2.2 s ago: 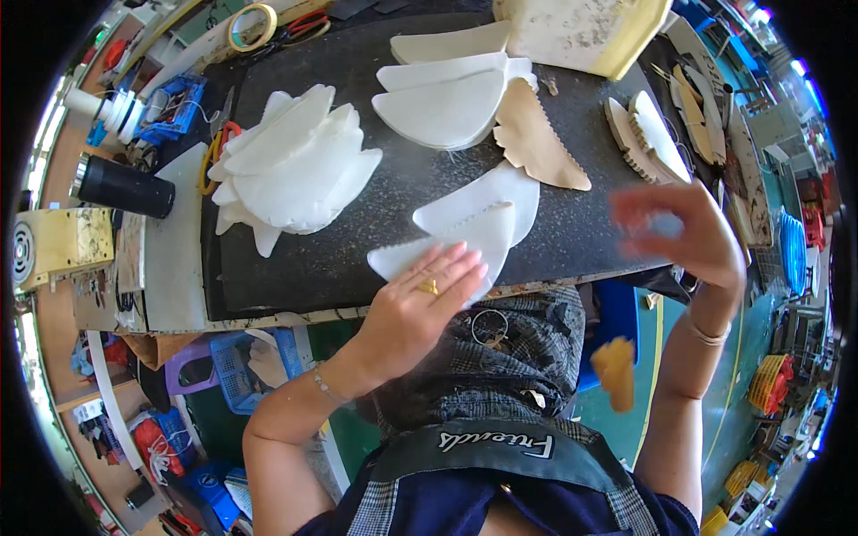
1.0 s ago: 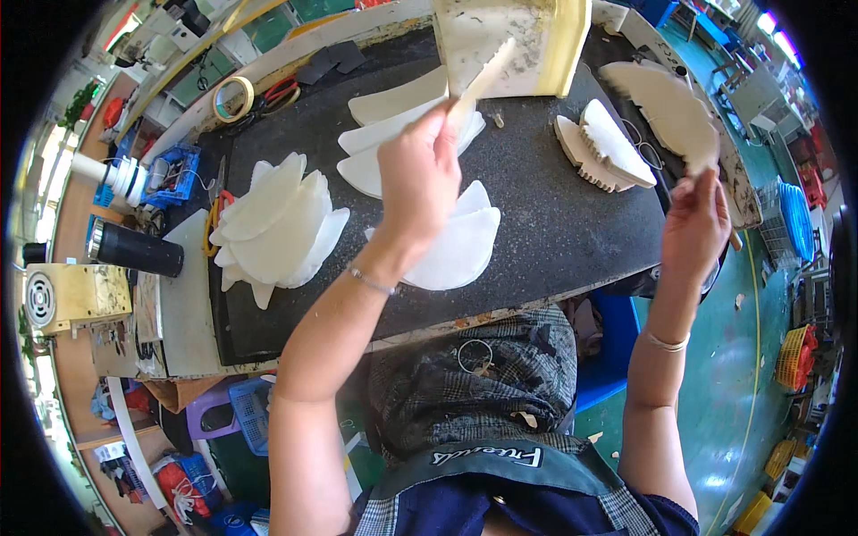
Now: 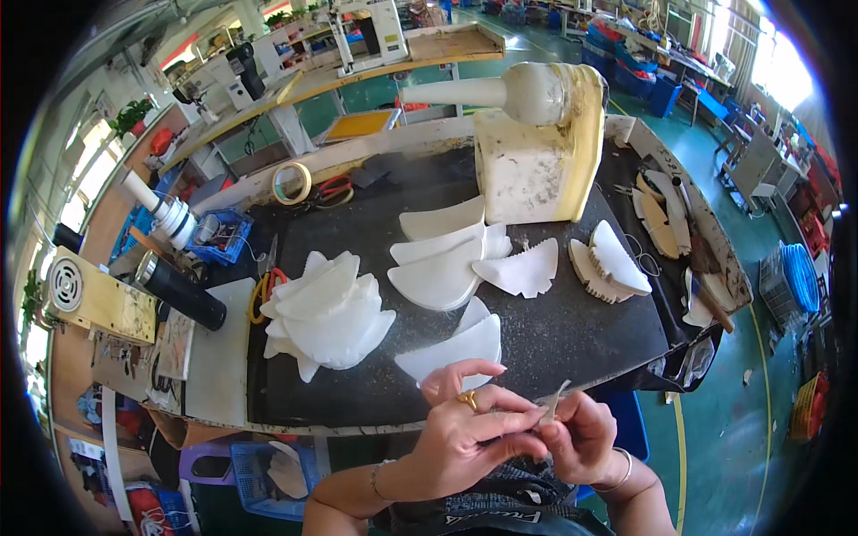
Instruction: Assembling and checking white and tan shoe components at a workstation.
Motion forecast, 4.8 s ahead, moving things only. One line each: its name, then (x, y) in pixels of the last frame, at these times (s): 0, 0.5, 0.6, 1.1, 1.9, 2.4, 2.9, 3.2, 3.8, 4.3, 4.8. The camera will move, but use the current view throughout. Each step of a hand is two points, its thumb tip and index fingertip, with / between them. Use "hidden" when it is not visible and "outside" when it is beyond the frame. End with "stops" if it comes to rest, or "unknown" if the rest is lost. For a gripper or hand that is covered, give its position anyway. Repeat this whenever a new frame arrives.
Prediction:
serrated white lining with tan backing: (552, 402) (527, 378) (522, 360) (556, 406) (464, 358) (461, 344) (475, 351) (396, 335) (334, 311) stops
serrated white lining with tan backing: (520, 271) (520, 271) (520, 271) (520, 271) (520, 271) (520, 271) (520, 271) (520, 271) (529, 339) (500, 341) (533, 208)
serrated white lining with tan backing: hidden hidden hidden hidden hidden hidden hidden hidden hidden (626, 254) (723, 280)
white crescent piece: (449, 352) (449, 352) (449, 352) (449, 352) (449, 352) (454, 351) (470, 354) (396, 339) (334, 311) stops
left hand: (537, 449)/(536, 420) (492, 377)/(508, 370) (472, 347)/(500, 345) (525, 457)/(537, 446) (422, 364)/(428, 352) (424, 357)/(417, 326) (403, 344)/(357, 289) (347, 316)/(331, 289) (500, 370)/(477, 321) (494, 373)/(515, 370) (531, 265)/(549, 258)
right hand: (538, 426)/(552, 429) (579, 401)/(571, 403) (604, 371)/(593, 366) (610, 416)/(562, 413) (495, 350)/(511, 337) (509, 329)/(478, 305) (505, 358)/(513, 348) (521, 318)/(525, 300) (551, 345)/(545, 335) (549, 378)/(546, 396) (712, 341)/(700, 341)

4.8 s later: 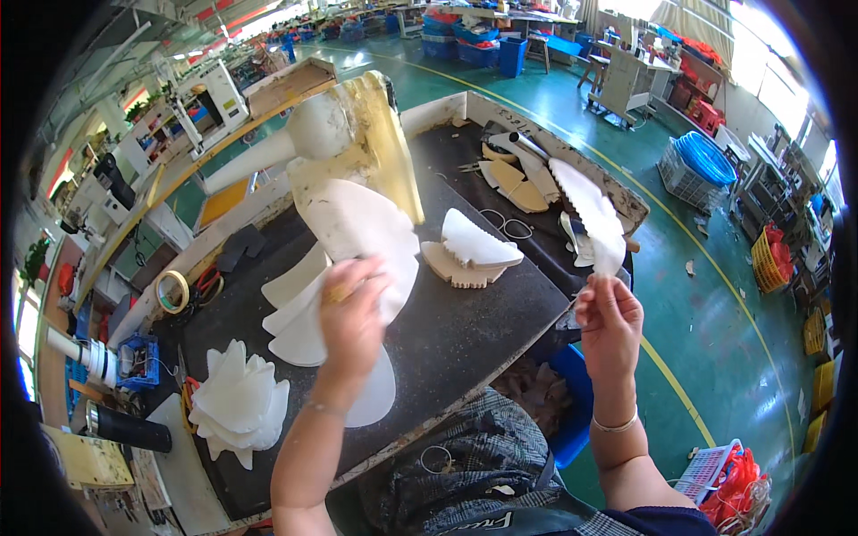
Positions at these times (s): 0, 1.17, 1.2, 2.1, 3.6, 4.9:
serrated white lining with tan backing: (365, 234) (393, 278) (393, 278) (393, 278) (362, 387) (438, 406)
serrated white lining with tan backing: (590, 214) (410, 358) (416, 362) (361, 384) (358, 355) (358, 355)
left hand: (376, 292)/(389, 278) (341, 376)/(368, 367) (337, 374)/(360, 359) (331, 410)/(325, 407) (394, 385)/(383, 365) (420, 436)/(418, 409)
right hand: (606, 279)/(591, 286) (501, 325)/(490, 335) (502, 321)/(493, 332) (384, 378)/(399, 374) (443, 403)/(433, 399) (439, 429)/(431, 430)

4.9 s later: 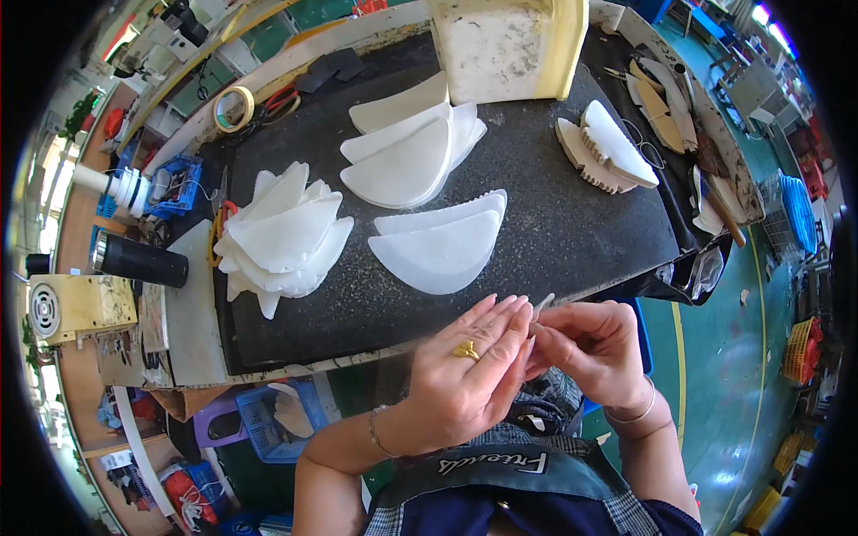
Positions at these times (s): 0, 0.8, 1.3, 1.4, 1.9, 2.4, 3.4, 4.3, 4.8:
serrated white lining with tan backing: (539, 308) (525, 294) (492, 245) (555, 296) (443, 242) (450, 257) (450, 257) hidden hidden
stack of serrated white and tan pieces: (606, 147) (606, 147) (606, 147) (606, 147) (606, 147) (606, 147) (606, 147) (511, 179) (550, 130)
left hand: (512, 340)/(528, 305) (497, 286)/(513, 280) (393, 244)/(435, 239) (483, 343)/(514, 327) (402, 244)/(384, 241) (406, 257)/(409, 239) (524, 346)/(527, 308) (455, 189)/(489, 161) (466, 297)/(482, 250)
right hand: (539, 339)/(524, 335) (532, 328)/(531, 320) (601, 361)/(571, 349) (610, 334)/(555, 331) (469, 229)/(481, 219) (505, 222)/(509, 199) (522, 219)/(501, 195) (587, 212)/(577, 183) (616, 185)/(628, 153)

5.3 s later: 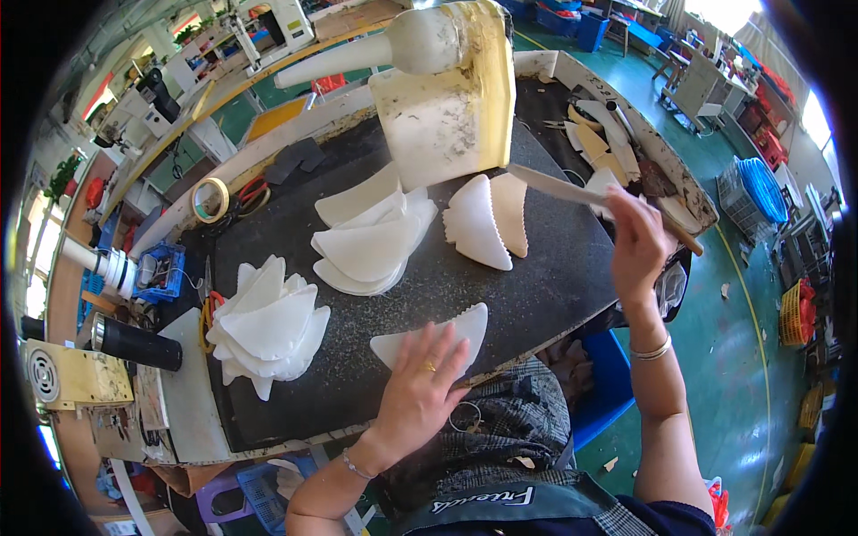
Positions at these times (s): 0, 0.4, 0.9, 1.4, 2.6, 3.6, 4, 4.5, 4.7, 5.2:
white crescent piece: (436, 342) (437, 347) (387, 356) (387, 356) (387, 356) (387, 356) (490, 350) (269, 281) stops
serrated white lining with tan backing: hidden (482, 234) (472, 244) (534, 325) (463, 326) (455, 342) (490, 350) (269, 281) stops
white crescent piece: hidden hidden hidden (370, 249) (370, 249) (370, 249) (370, 249) (374, 246) (383, 245) (410, 311)
serrated white lining with tan backing: hidden hidden hidden hidden hidden (476, 231) (483, 219) (501, 213) (507, 222) (516, 198)
left hand: (463, 394)/(467, 345) (466, 394)/(470, 350) (495, 332)/(486, 292) (507, 386)/(498, 362) (496, 456)/(461, 382) (391, 384)/(402, 368) (477, 394)/(490, 365) (361, 280)/(370, 252) (349, 259)/(353, 253) (451, 365)/(437, 328)
right hand: (609, 213)/(607, 202) (520, 278)/(525, 269) (533, 302)/(529, 303) (511, 372)/(523, 378) (542, 385)/(514, 340) (507, 285)/(506, 265) (536, 249)/(528, 247) (546, 256)/(543, 253) (532, 267)/(542, 267) (559, 248)/(551, 244)

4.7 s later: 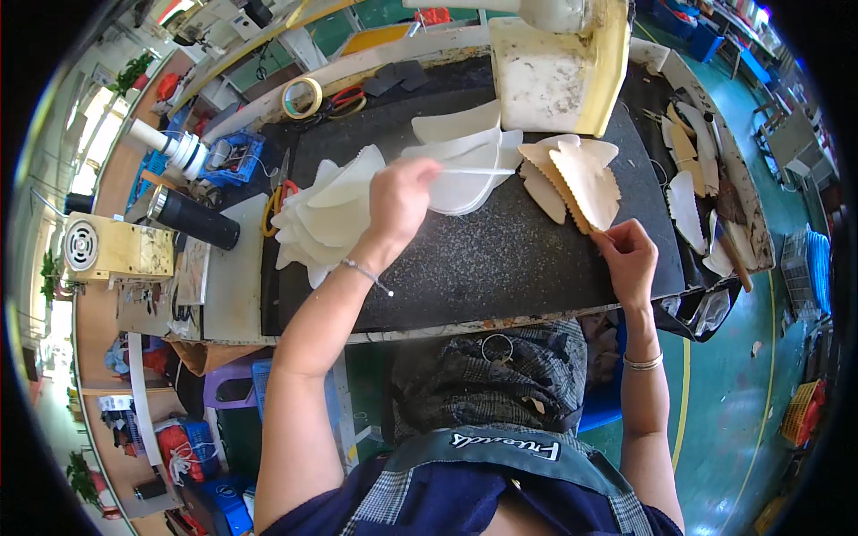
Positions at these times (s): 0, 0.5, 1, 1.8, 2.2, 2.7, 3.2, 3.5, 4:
white crescent piece: (469, 172) (482, 235) (473, 232) (473, 232) (473, 232) (473, 232) (474, 260) hidden hidden
serrated white lining with tan backing: (587, 185) (602, 165) (561, 272) (495, 281) (547, 236) (470, 254) (477, 260) hidden hidden
serrated white lining with tan backing: hidden hidden hidden hidden hidden hidden (581, 162) (587, 175) (601, 187)
left hand: (434, 176)/(440, 170) (504, 297)/(502, 258) (571, 296)/(562, 242) (423, 224)/(442, 232) (512, 348)/(506, 266) (437, 254)/(412, 231) (475, 315)/(498, 272) (372, 220)/(373, 192) (449, 212)/(455, 200)
right hand: (598, 234)/(608, 237) (628, 224)/(622, 218) (583, 319)/(575, 328) (610, 283)/(608, 302) (630, 282)/(593, 259) (492, 248)/(504, 224) (558, 224)/(576, 178) (600, 225)/(604, 206) (636, 225)/(635, 218)

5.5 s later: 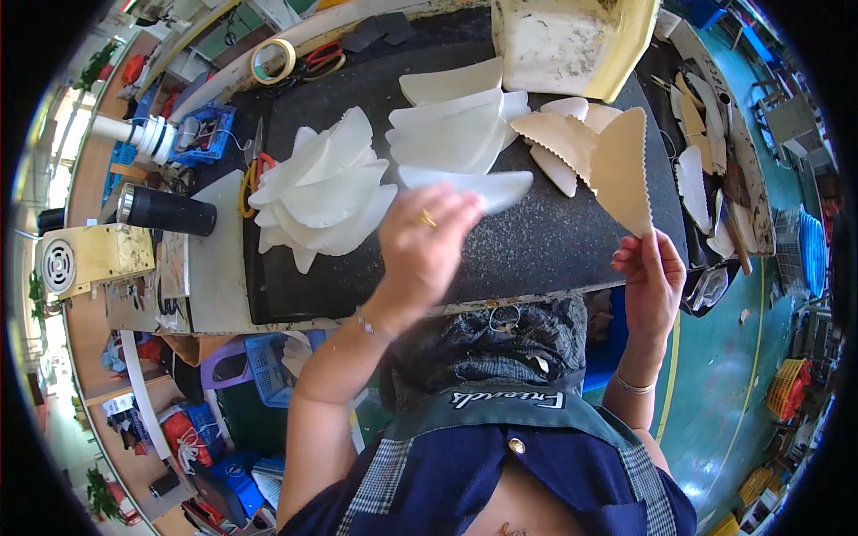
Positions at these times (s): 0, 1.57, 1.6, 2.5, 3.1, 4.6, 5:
white crescent piece: (469, 189) (519, 288) (520, 290) (502, 242) hidden hidden hidden
serrated white lining with tan backing: (623, 172) (541, 254) (536, 254) (503, 242) hidden hidden hidden
white crescent piece: hidden hidden hidden (542, 251) (542, 251) (542, 251) (498, 247)
serrated white lining with tan backing: hidden (572, 147) (572, 147) (572, 133) (547, 171) (487, 228) (598, 212)
left hand: (469, 225)/(474, 212) (501, 279)/(461, 204) (496, 262)/(468, 207) (487, 277)/(486, 260) (538, 201)/(541, 181) (415, 184)/(429, 192) (506, 335)/(500, 255)
right hand: (649, 236)/(635, 228) (615, 271)/(592, 248) (593, 272)/(581, 248) (608, 190)/(609, 178) (581, 239)/(576, 235) (621, 294)/(618, 302) (667, 263)/(611, 240)

